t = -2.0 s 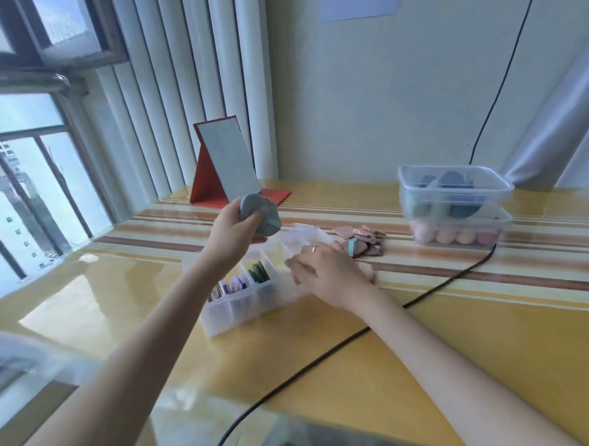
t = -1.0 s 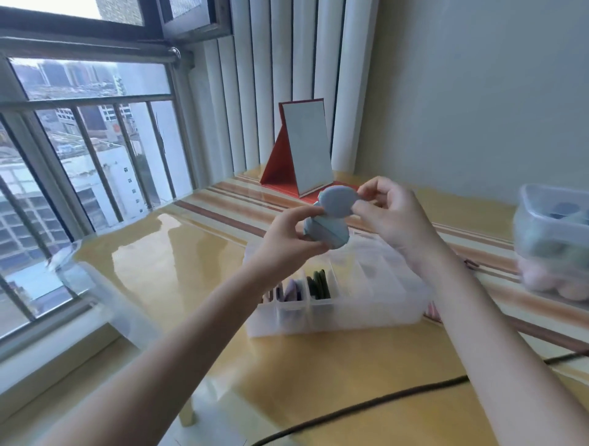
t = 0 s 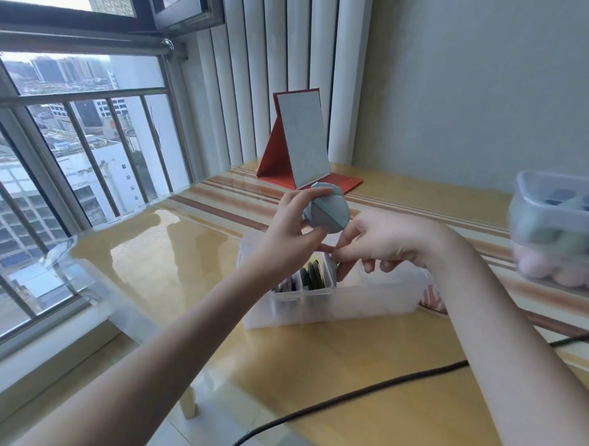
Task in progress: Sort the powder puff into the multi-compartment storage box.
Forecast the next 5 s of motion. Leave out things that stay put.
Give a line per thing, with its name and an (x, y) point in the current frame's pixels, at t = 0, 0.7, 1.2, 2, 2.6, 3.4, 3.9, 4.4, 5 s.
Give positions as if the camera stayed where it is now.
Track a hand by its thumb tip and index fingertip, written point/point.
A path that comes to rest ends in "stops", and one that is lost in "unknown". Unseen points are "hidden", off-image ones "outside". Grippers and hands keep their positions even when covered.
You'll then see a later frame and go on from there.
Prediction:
stack of blue-green powder puffs: (327, 210) (332, 223) (330, 228) (336, 215) (336, 220) (335, 231) (328, 220) (331, 212) (334, 221)
light blue powder puff: hidden hidden (354, 232) (340, 267) (341, 272) (341, 272) hidden hidden hidden
gray-blue powder puff: hidden hidden hidden hidden hidden (356, 256) (338, 272) stops
left hand: (324, 228)/(332, 193) (330, 237)/(337, 208) (335, 236)/(337, 210) (332, 229)/(337, 205) (343, 237)/(342, 214) (337, 247)/(334, 217) (330, 235)/(323, 208) (331, 227)/(324, 199) (334, 238)/(332, 209)
right hand: (331, 257)/(333, 266) (331, 227)/(350, 234) (352, 233)/(368, 234) (334, 256)/(339, 261) (337, 218)/(356, 215) (356, 251)/(363, 241) (325, 273)/(343, 265) (327, 263)/(343, 259) (339, 265)/(342, 269)

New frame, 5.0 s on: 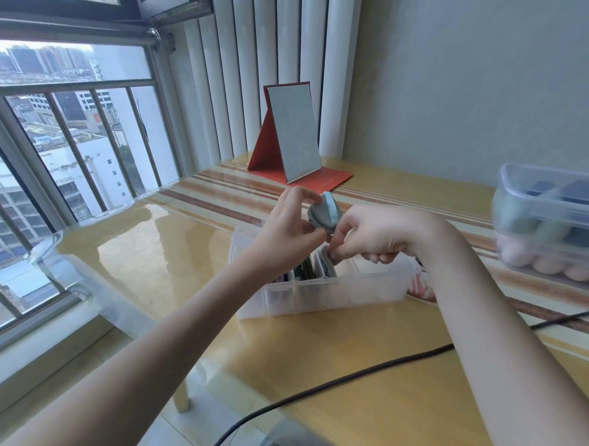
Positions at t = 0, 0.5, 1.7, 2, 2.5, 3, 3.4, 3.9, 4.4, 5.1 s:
stack of blue-green powder puffs: (325, 212) (329, 224) (329, 206) (337, 226) (346, 240) (344, 253) (337, 262) (327, 258) (324, 262) (323, 255)
left hand: (325, 229)/(323, 201) (327, 235)/(326, 213) (316, 221)/(315, 202) (321, 234)/(322, 219) (325, 234)/(331, 217) (332, 253)/(334, 234) (338, 254)/(331, 234) (326, 259)/(327, 225) (322, 249)/(324, 214) (303, 241)/(311, 244)
right hand: (330, 256)/(333, 259) (328, 206)/(343, 223) (333, 248)/(332, 255) (338, 216)/(350, 217) (342, 246)/(345, 232) (335, 247)/(336, 243) (343, 245)/(341, 236) (317, 241)/(327, 242) (318, 238)/(328, 245) (317, 251)/(327, 264)

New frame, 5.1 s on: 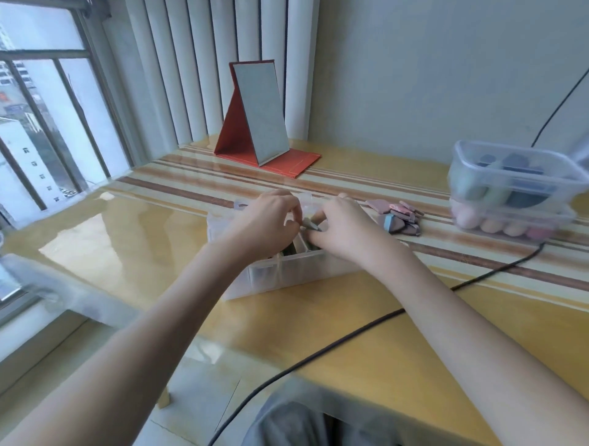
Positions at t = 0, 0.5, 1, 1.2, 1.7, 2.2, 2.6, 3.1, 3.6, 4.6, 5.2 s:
stack of pink powder puffs: (391, 208) (391, 208) (391, 208) (391, 208) (391, 208) (391, 208) (391, 208) (391, 208) (391, 208) (416, 229) (403, 206)
left hand: (291, 220)/(300, 222) (276, 222)/(306, 222) (280, 222)/(315, 217) (281, 225)/(318, 219) (273, 209)/(305, 213) (276, 213)/(311, 226) (273, 213)/(312, 226) (274, 210)/(305, 226) (405, 225)/(412, 223) (404, 238)/(422, 215) (415, 197)/(405, 203)
right hand: (306, 228)/(316, 240) (311, 228)/(325, 243) (326, 228)/(319, 216) (320, 224)/(319, 224) (306, 217)/(313, 219) (346, 216)/(312, 213) (345, 218)/(311, 219) (344, 220)/(313, 219) (406, 237)/(391, 235) (395, 205)/(395, 204) (405, 187)/(405, 193)

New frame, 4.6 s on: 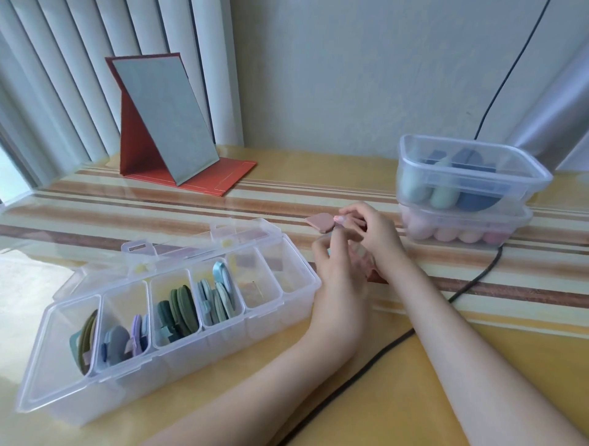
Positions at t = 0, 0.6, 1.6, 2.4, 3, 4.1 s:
stack of pink powder puffs: (359, 256) (340, 227) (338, 248) (319, 238) (229, 189) (217, 251)
dusty pink powder puff: (321, 222) (321, 222) (321, 229) (313, 242) hidden (230, 257)
left hand: (347, 268)/(364, 237) (350, 221)/(345, 221) (344, 246)/(336, 239) (328, 225)/(320, 227) (229, 192)/(234, 187) (210, 218)/(249, 225)
right hand: (339, 219)/(339, 217) (340, 204)/(343, 210) (322, 230)/(312, 221) (314, 232)/(306, 221) (222, 258)/(240, 279) (233, 242)/(246, 243)

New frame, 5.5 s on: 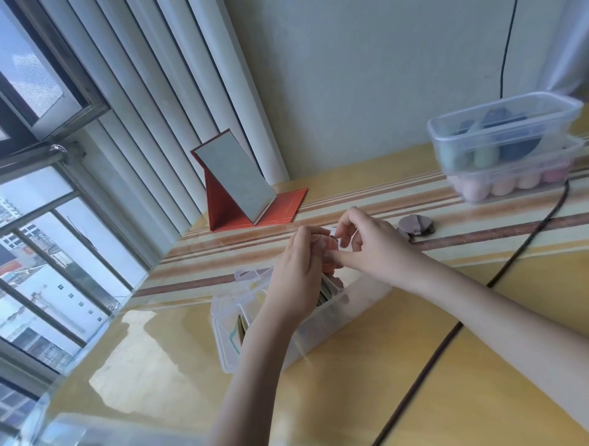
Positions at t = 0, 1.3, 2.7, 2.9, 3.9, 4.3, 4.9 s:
stack of pink powder puffs: (323, 248) (311, 249) (325, 248) (321, 250) (314, 241) (325, 247) (326, 244)
bright pink powder puff: hidden (339, 244) (341, 277) stops
left hand: (316, 239)/(330, 239) (302, 246)/(315, 233) (314, 239)/(315, 224) (310, 239)/(318, 230) (302, 233)/(307, 223) (310, 249)/(321, 234) (313, 238)/(317, 229)
right hand: (321, 251)/(337, 235) (337, 241)/(357, 235) (330, 243)/(328, 230) (339, 247)/(342, 242) (320, 254)/(338, 263) (325, 240)/(334, 235) (329, 239)/(345, 239)

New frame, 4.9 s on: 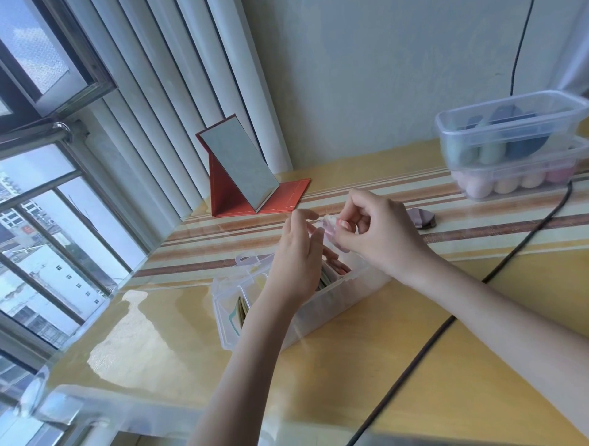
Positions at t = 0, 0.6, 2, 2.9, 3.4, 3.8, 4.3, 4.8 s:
stack of pink powder puffs: (329, 230) (337, 259) (339, 262) (346, 261) stops
mauve powder puffs with blue ribbon: (421, 218) (421, 218) (421, 218) (403, 228) (397, 208) (373, 203) (359, 209) (356, 203)
left hand: (316, 225)/(320, 217) (306, 223)/(314, 222) (309, 255)/(339, 257) (330, 255)/(353, 259) (329, 221)/(346, 214) (360, 203)/(354, 193) (353, 206)/(348, 189) (349, 199)/(335, 191)
right hand: (332, 226)/(348, 227) (327, 237)/(355, 257) (332, 229)/(362, 247) (388, 236)/(373, 230) (391, 215)/(384, 205) (377, 201)/(356, 188) (366, 205)/(366, 187) (370, 195)/(372, 188)

